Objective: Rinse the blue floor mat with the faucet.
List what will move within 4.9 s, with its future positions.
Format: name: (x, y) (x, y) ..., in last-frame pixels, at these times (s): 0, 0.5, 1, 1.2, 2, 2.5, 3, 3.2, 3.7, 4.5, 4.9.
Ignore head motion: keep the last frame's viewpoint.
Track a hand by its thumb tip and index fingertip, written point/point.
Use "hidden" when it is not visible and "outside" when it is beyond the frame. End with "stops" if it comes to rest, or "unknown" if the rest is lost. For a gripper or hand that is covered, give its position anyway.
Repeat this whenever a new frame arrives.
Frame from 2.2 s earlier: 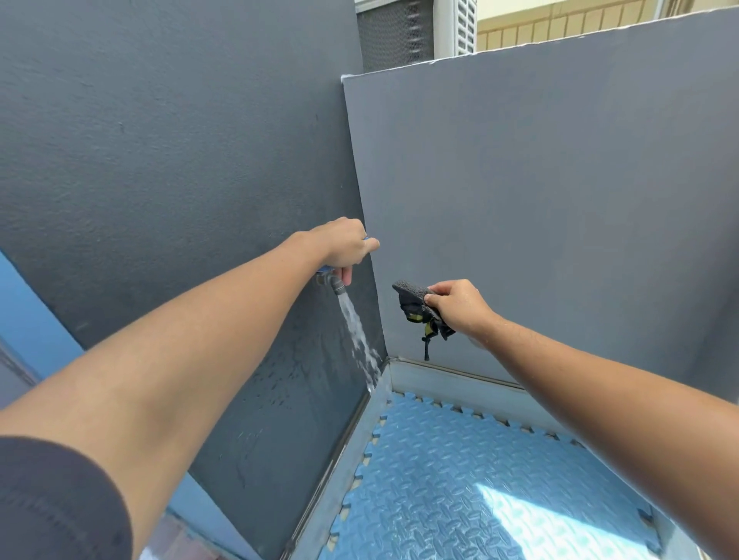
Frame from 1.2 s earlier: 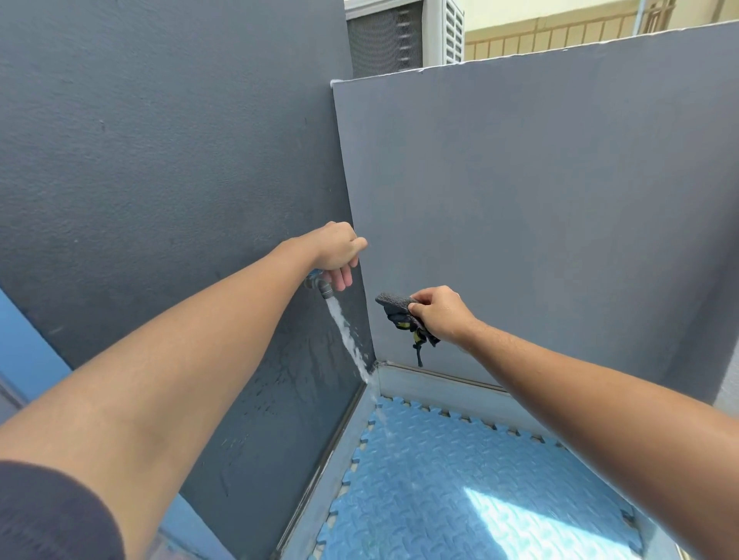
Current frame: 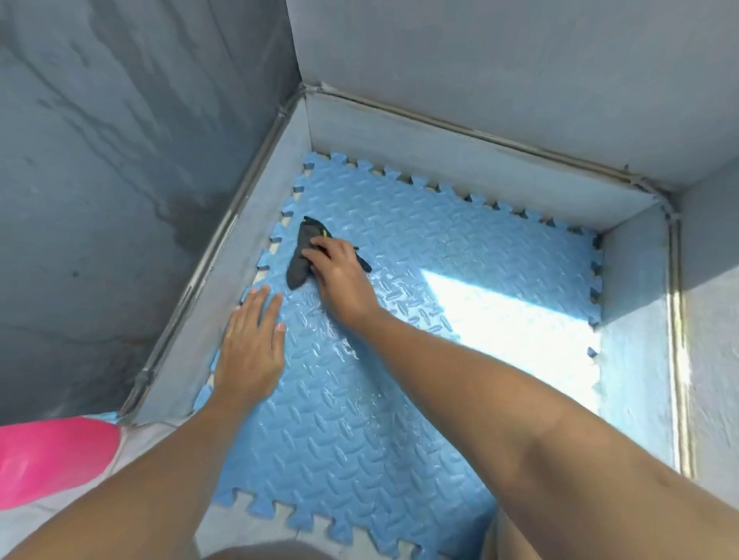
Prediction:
black and yellow cleaning cloth: (306, 248) (562, 244) (325, 263) (369, 269) (244, 388) (382, 320) (349, 475) (381, 378) (499, 222) (523, 252) (351, 271)
left hand: (277, 327)/(276, 299) (276, 325)/(273, 298) (277, 324)/(272, 298) (278, 325)/(273, 299) (177, 441)/(182, 413) (232, 425)/(237, 413) (286, 313)/(277, 288) (285, 313)/(277, 287) (285, 313)/(275, 286) (286, 314)/(276, 285) (208, 419)/(212, 422)
right hand: (323, 275)/(311, 257) (563, 271)/(566, 264) (328, 291)/(328, 277) (389, 287)/(385, 273) (266, 413)/(262, 393) (408, 329)/(404, 310) (384, 472)/(371, 465) (411, 379)/(399, 363) (483, 237)/(490, 228) (523, 272)/(523, 261) (350, 293)/(353, 278)

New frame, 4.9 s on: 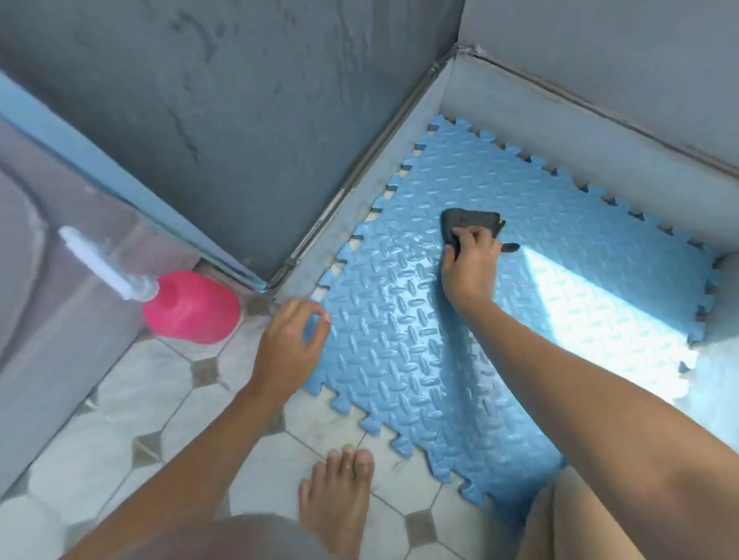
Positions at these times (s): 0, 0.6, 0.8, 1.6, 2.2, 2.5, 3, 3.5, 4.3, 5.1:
blue foam floor mat: (508, 306) (508, 306) (508, 306) (508, 293) (494, 340) (512, 305) (480, 272) (406, 224) (402, 221) (388, 217)
black and yellow cleaning cloth: (469, 223) (292, 345) (234, 348) (208, 301) stops
pink spray bottle: (191, 306) (183, 303) (145, 328) (113, 383) stops
left hand: (324, 314)/(322, 320) (216, 314)/(149, 289) (190, 336)/(113, 316) (305, 320)/(298, 322) (354, 276)/(312, 303) (332, 135)/(217, 180) outside outside outside/(97, 25) outside/(156, 2)
right hand: (452, 249)/(457, 236) (280, 354)/(277, 341) (224, 338)/(216, 329) (342, 306)/(334, 312) (512, 42)/(494, 66) unknown

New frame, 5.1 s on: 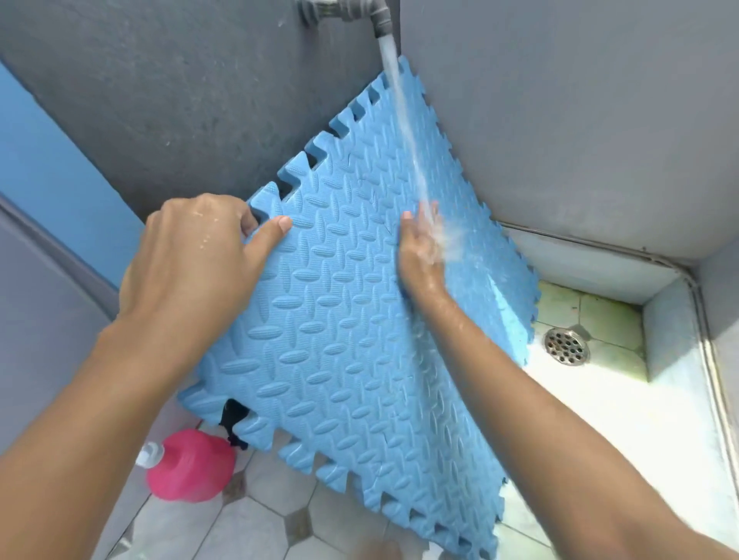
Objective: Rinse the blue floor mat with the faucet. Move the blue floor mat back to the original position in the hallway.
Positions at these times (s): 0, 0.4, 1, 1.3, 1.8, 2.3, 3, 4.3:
blue foam floor mat: (369, 318) (382, 319) (387, 320) (393, 310) (420, 280) (437, 361) hidden hidden
faucet with blue lever handle: (350, 9) (350, 9) (350, 9) (364, 0) stops
left hand: (287, 211)/(253, 244) (283, 211)/(253, 246) (287, 215)/(252, 255) (292, 224)/(260, 253) (306, 242)/(274, 255) unknown
right hand: (408, 214)/(427, 202) (428, 378)/(451, 349) outside/(419, 20) outside (509, 55)/(480, 37) outside unknown

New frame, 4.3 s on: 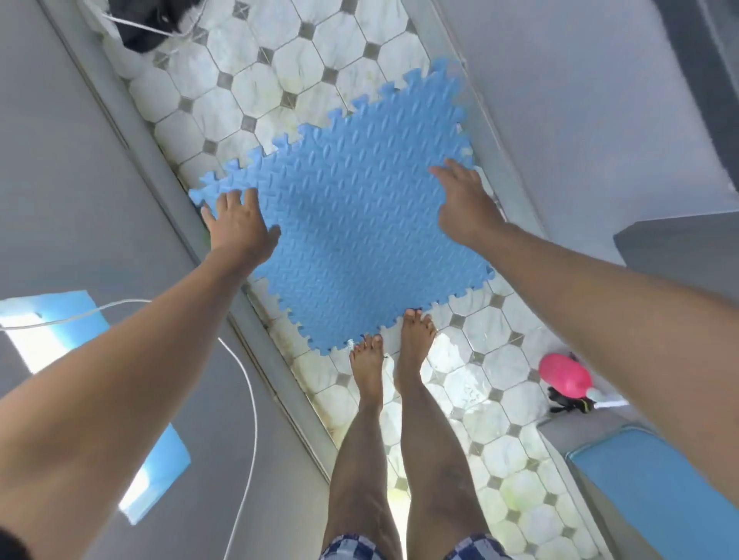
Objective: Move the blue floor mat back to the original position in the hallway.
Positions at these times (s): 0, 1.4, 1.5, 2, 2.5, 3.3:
blue foam floor mat: (352, 214) (498, 319) (498, 319) (498, 319) (498, 319) hidden
black and yellow cleaning cloth: (568, 402) (572, 390) (568, 389) (628, 485) outside outside
pink spray bottle: (565, 374) (588, 400) (586, 398) (674, 469) outside hidden
left hand: (277, 228)/(251, 197) (590, 401)/(590, 386) (589, 396)/(587, 385) (679, 476)/(688, 456) outside unknown
right hand: (455, 209)/(436, 169) (512, 417)/(513, 408) (500, 413)/(506, 406) (650, 505)/(655, 496) outside outside

